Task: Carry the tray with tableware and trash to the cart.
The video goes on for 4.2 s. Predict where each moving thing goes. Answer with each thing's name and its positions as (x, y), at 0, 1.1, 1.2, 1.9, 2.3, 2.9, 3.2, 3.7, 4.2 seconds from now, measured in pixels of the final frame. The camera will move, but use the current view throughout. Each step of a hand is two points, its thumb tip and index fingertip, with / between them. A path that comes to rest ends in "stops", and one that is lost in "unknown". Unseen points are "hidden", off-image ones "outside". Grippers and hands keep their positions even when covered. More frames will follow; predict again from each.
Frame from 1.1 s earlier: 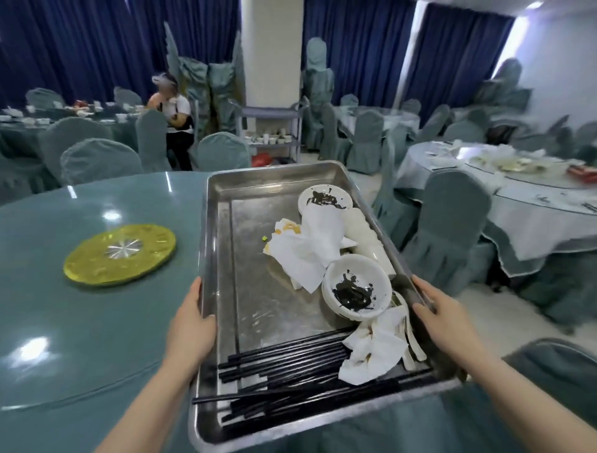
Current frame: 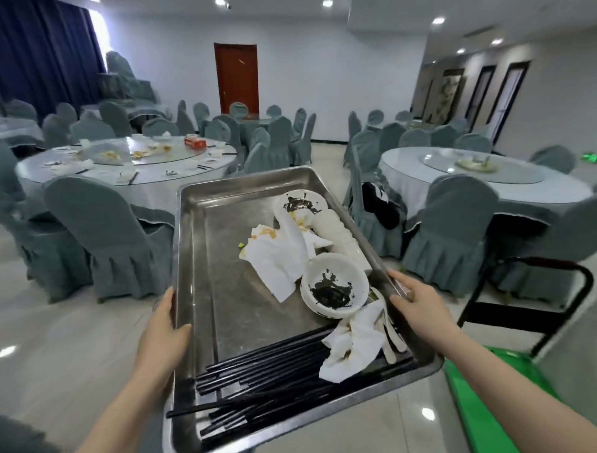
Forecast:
metal tray with dirty tableware and napkins: (278, 290) (282, 187) (274, 184) (147, 175) (81, 178) outside outside outside outside
left hand: (189, 326)/(181, 283) (242, 205)/(228, 187) (234, 203)/(221, 184) (109, 195)/(86, 177) (38, 195)/(12, 180) outside outside outside outside
right hand: (393, 297)/(384, 271) (337, 183)/(332, 173) (322, 179)/(317, 170) (192, 167)/(184, 159) (131, 168)/(122, 162) (21, 164)/(9, 157) outside outside outside

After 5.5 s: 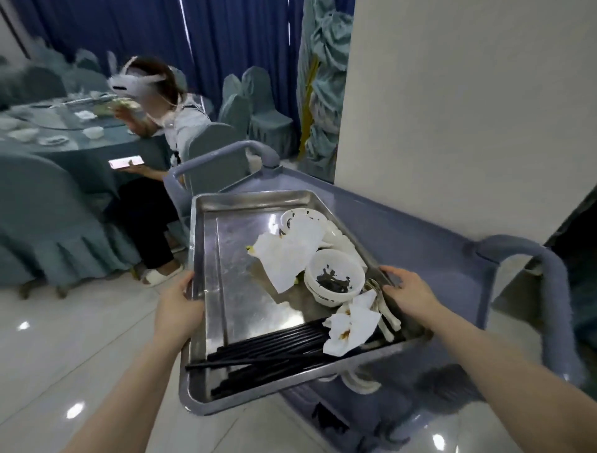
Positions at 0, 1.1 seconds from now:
metal tray with dirty tableware and napkins: (278, 288) (363, 245)
left hand: (211, 301)/(211, 270) (342, 286)/(312, 271)
right hand: (385, 286)/(378, 268) (410, 226)/(406, 221)

